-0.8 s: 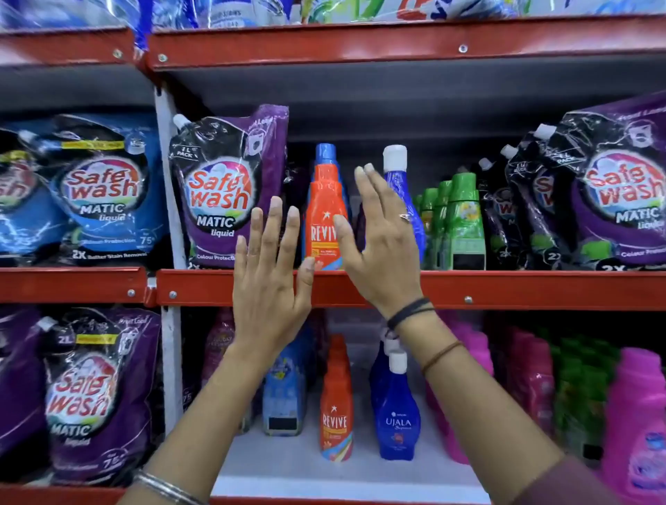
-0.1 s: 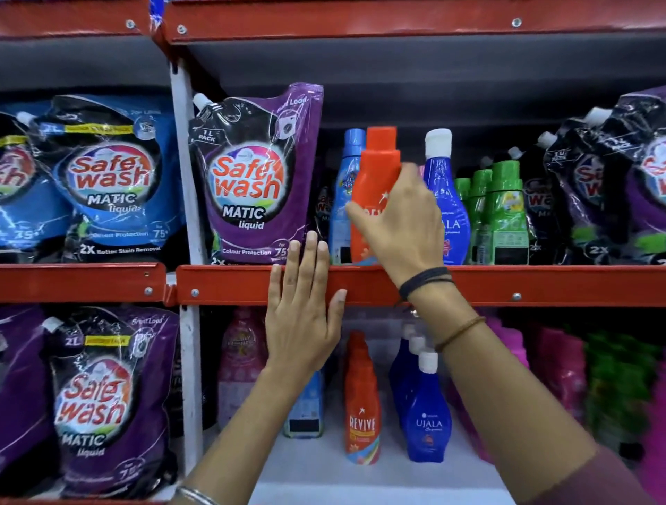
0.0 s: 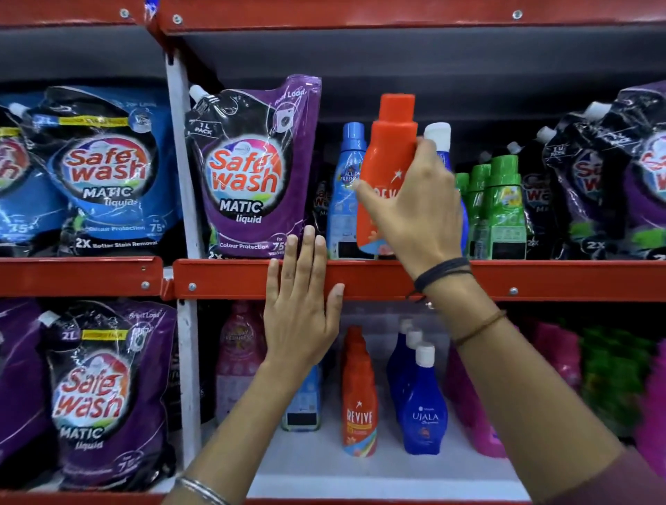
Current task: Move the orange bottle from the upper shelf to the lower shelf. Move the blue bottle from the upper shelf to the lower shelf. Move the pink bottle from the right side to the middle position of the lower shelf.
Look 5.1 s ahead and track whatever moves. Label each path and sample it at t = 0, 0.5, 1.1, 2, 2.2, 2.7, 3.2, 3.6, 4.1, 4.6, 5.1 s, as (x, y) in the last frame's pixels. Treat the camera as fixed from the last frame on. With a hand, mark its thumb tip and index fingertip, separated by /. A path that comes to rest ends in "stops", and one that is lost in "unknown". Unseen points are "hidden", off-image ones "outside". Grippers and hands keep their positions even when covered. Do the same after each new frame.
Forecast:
orange Revive bottle: (387, 174) (414, 322) (370, 428) (362, 438) stops
blue Ujala bottle with white cap: (447, 196) (447, 196) (447, 196) (447, 196) (447, 196) (433, 199) (495, 185) (474, 325) (437, 414) (431, 424) (435, 427)
left hand: (336, 278)/(315, 235) (352, 282)/(332, 239) (353, 282)/(331, 242) (353, 283)/(332, 243) (352, 283)/(331, 243) (352, 282)/(332, 242) (353, 281)/(332, 242) (354, 282)/(333, 242) (352, 282)/(331, 242) (353, 282)/(332, 242) (387, 288)/(362, 245)
right hand: (359, 176)/(405, 152) (380, 319)/(425, 282) (345, 435)/(383, 407) (400, 361)/(426, 348) (430, 249)/(459, 239) (401, 220)/(460, 192) (442, 206)/(517, 173) (432, 343)/(491, 306) (410, 432)/(454, 404) (405, 439)/(449, 409) (506, 414)/(554, 401)

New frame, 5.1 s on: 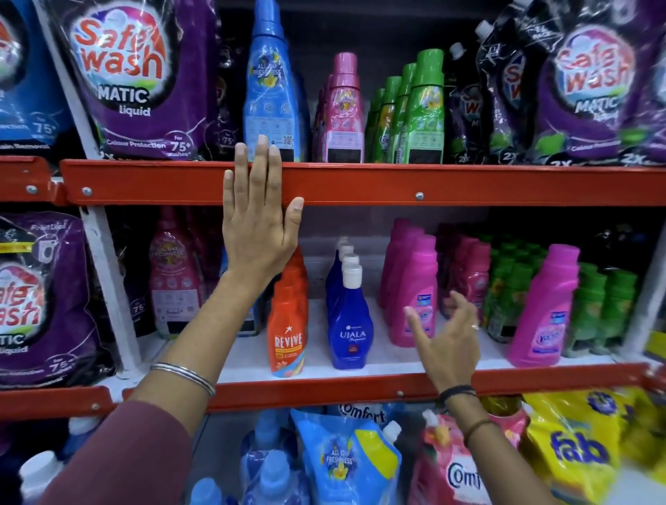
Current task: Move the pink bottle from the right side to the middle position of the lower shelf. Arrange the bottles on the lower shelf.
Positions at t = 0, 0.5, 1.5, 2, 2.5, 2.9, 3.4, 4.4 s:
pink Vanish bottle: (545, 307) (548, 305) (424, 309) (423, 307) (430, 307) (435, 307) (435, 308) (430, 307)
left hand: (296, 191)/(269, 145) (329, 182)/(297, 136) (327, 189)/(299, 145) (330, 195)/(302, 152) (422, 318)/(410, 293) (431, 325)/(409, 309) (418, 322)/(412, 305) (334, 324)/(346, 310)
right hand: (408, 307)/(451, 296) (523, 302)/(578, 291) (403, 303)/(445, 290) (409, 302)/(449, 299) (483, 315)/(455, 314) (472, 323)/(443, 320) (480, 318)/(446, 321) (401, 323)/(375, 323)

